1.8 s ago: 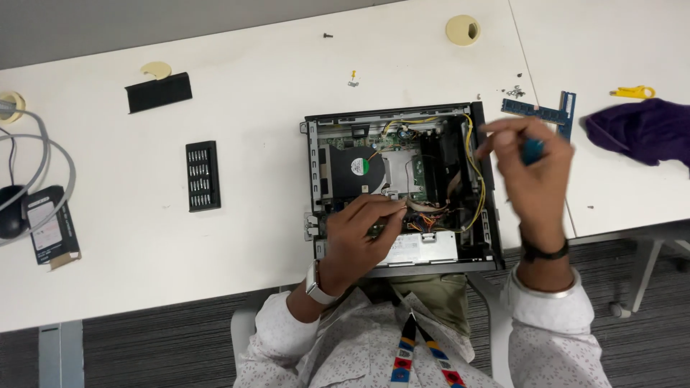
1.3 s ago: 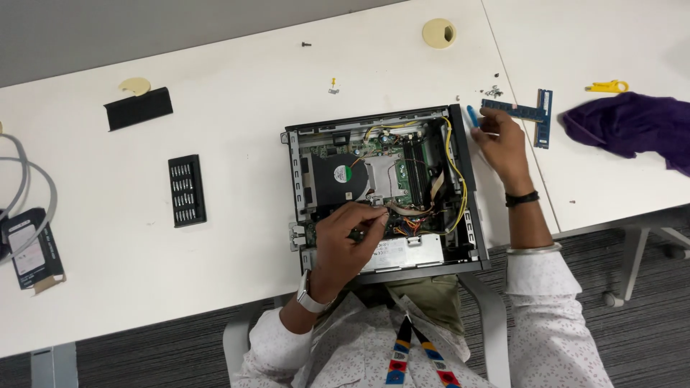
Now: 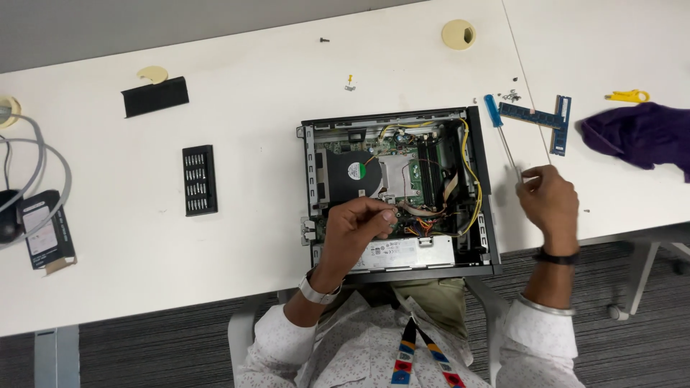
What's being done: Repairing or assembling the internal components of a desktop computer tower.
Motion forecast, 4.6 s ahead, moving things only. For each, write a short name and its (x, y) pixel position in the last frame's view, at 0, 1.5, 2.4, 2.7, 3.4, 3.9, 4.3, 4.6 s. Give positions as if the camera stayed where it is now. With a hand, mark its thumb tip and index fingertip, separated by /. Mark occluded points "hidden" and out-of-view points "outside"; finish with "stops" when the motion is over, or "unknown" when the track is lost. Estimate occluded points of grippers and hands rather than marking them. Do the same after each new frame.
silver precision screwdriver handle: hidden (484, 226) (360, 229) (358, 225) (368, 227) (445, 264) (435, 260) (434, 255)
black screwdriver bit tray: (199, 180) (199, 180) (199, 180) (199, 180) (217, 176) (383, 228) (396, 235) (399, 239)
tiny dark screw: (396, 211) hidden hidden (269, 204) stops
left hand: (387, 214)/(393, 213) (385, 229)/(388, 230) (265, 196)/(264, 195) (238, 195)/(235, 192) (230, 175)/(228, 171) (390, 247)/(387, 222) (392, 260)/(392, 218) (385, 272)/(394, 220)
right hand: (517, 185)/(529, 178) (458, 227)/(459, 219) (365, 226)/(362, 221) (362, 223)/(361, 221) (369, 223)/(366, 224) (432, 245)/(425, 234) (428, 248)/(419, 232) (426, 244)/(419, 229)

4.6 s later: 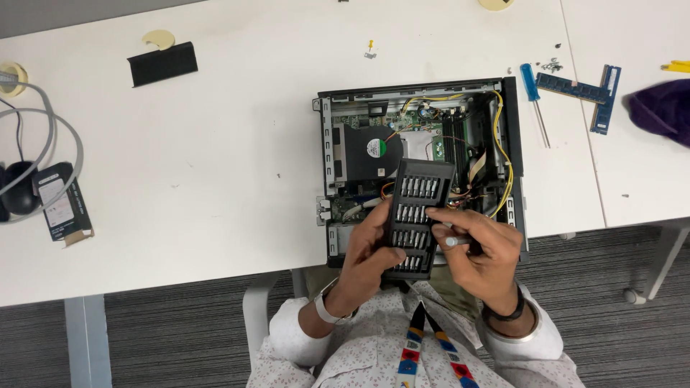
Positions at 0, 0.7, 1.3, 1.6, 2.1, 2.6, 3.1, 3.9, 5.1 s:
silver precision screwdriver handle: (456, 241) (463, 242) (462, 243) (463, 238) (461, 238) (442, 256) (418, 250) (405, 249) (406, 229)
black screwdriver bit tray: (415, 219) (416, 222) (417, 224) (417, 223) (417, 223) (410, 219) (396, 209) (357, 210) (351, 210)
left hand: (398, 253)/(410, 197) (399, 258)/(407, 198) (398, 260)/(411, 204) (387, 265)/(414, 203) (387, 263)/(414, 201) (390, 257)/(407, 199) (384, 247)/(384, 190) (376, 233)/(358, 207) (372, 231)/(359, 212)
right hand: (445, 226)/(438, 209) (444, 225)/(443, 209) (437, 227)/(443, 211) (437, 225)/(441, 209) (439, 225)/(440, 211) (435, 242)/(426, 229) (427, 248)/(410, 219) (389, 244)/(384, 223) (381, 224)/(377, 218)

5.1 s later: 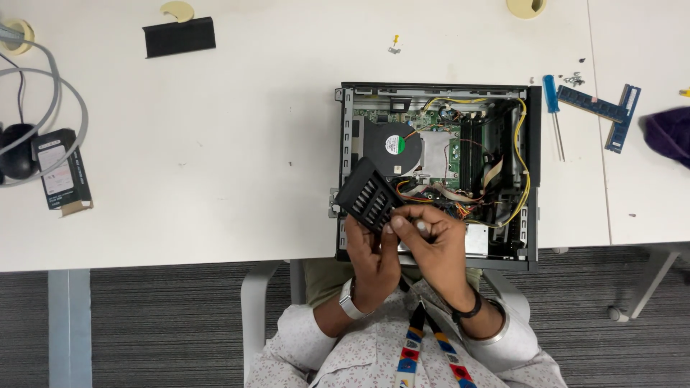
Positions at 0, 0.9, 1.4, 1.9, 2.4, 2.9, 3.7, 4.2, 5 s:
silver precision screwdriver handle: (423, 226) (499, 191) (477, 211) (496, 235) (478, 227) (478, 228) (477, 208) (483, 199) (476, 213)
black screwdriver bit tray: (374, 203) (237, 152) (259, 150) stops
tiny dark screw: (290, 163) (290, 163) (290, 163) (290, 163) (290, 163) (290, 163) (290, 163) (338, 182) (431, 221)
small silver screwdriver bit: hidden (454, 184) (430, 212) (437, 246) (429, 236) (427, 233) (436, 217) (442, 205) (424, 214)
left hand: (388, 225)/(376, 205) (236, 158)/(225, 136) (353, 203)/(348, 186) (421, 245)/(426, 240) (418, 238)/(420, 231) (415, 234)/(416, 224) (320, 172)/(314, 160) (293, 149)/(291, 149) (413, 220)/(414, 210)
right hand: (397, 219)/(393, 212) (465, 186)/(464, 182) (440, 214)/(438, 208) (483, 229)/(460, 239) (478, 231)/(468, 222) (481, 231)/(474, 220) (478, 208)/(469, 205) (487, 201)/(477, 194) (472, 216)/(465, 208)

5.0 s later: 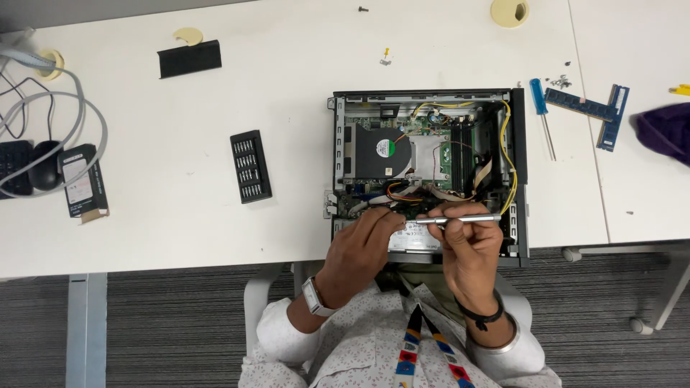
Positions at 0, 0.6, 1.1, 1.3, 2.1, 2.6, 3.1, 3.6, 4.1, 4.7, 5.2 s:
silver precision screwdriver handle: (459, 219) (459, 222) (436, 207) (437, 206) (455, 159) (447, 159) (441, 160) (439, 162) (431, 166) stops
tiny dark screw: (404, 221) hidden hidden hidden (416, 164) (404, 166) (398, 172) hidden hidden hidden hidden
small silver screwdriver bit: (411, 221) (411, 220) (411, 212) (413, 210) (422, 163) (411, 164) (405, 170) (405, 172) stops
left hand: (399, 226)/(398, 217) (392, 226)/(396, 211) (404, 219)/(403, 206) (403, 215)/(400, 197) (388, 222)/(402, 208) (390, 183)/(404, 142) (382, 164)/(401, 143) (389, 174)/(403, 147) (393, 178)/(402, 147) stops
right hand: (455, 222)/(450, 214) (444, 220)/(445, 214) (443, 207)/(435, 203) (444, 205)/(435, 201) (457, 156)/(447, 155) (451, 157)/(440, 155) (434, 160)/(428, 159) (425, 165)/(422, 162) (414, 171)/(415, 165) stops

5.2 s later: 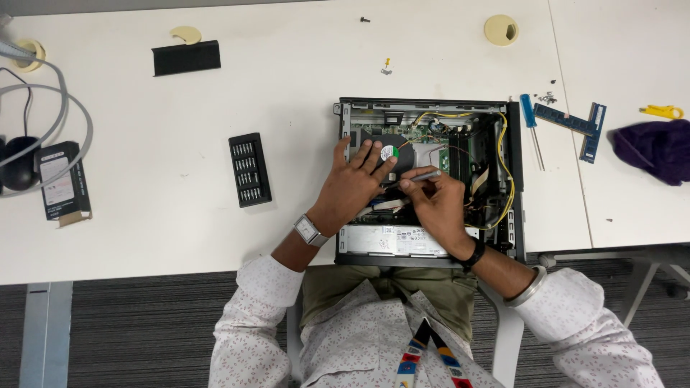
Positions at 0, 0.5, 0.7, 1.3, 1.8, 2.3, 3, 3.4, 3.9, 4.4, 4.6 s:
silver precision screwdriver handle: (419, 178) (412, 191) (414, 190) (422, 195) (425, 190) (416, 192) (420, 188) (412, 192) stops
left hand: (384, 190)/(393, 160) (385, 189)/(393, 159) (384, 190)/(393, 159) (383, 215)/(394, 158) stops
right hand: (405, 182)/(404, 176) (398, 192)/(397, 186) (401, 191)/(399, 185) (411, 203)/(408, 198) (412, 195)/(411, 188) (403, 199)/(399, 191) (406, 197)/(403, 189) (400, 199)/(397, 191) stops

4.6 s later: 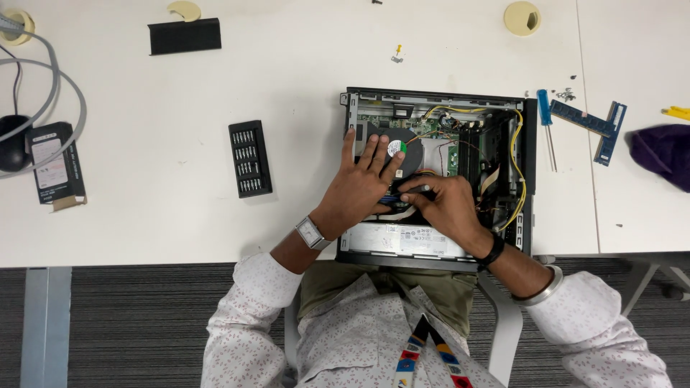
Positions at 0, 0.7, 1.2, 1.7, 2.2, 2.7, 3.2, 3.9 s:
left hand: (387, 211)/(401, 152) (388, 210)/(401, 153) (388, 211)/(401, 154) (388, 209)/(401, 155) (388, 210)/(400, 155) (387, 209)/(400, 155) (387, 204)/(398, 156) (386, 185)/(399, 155)

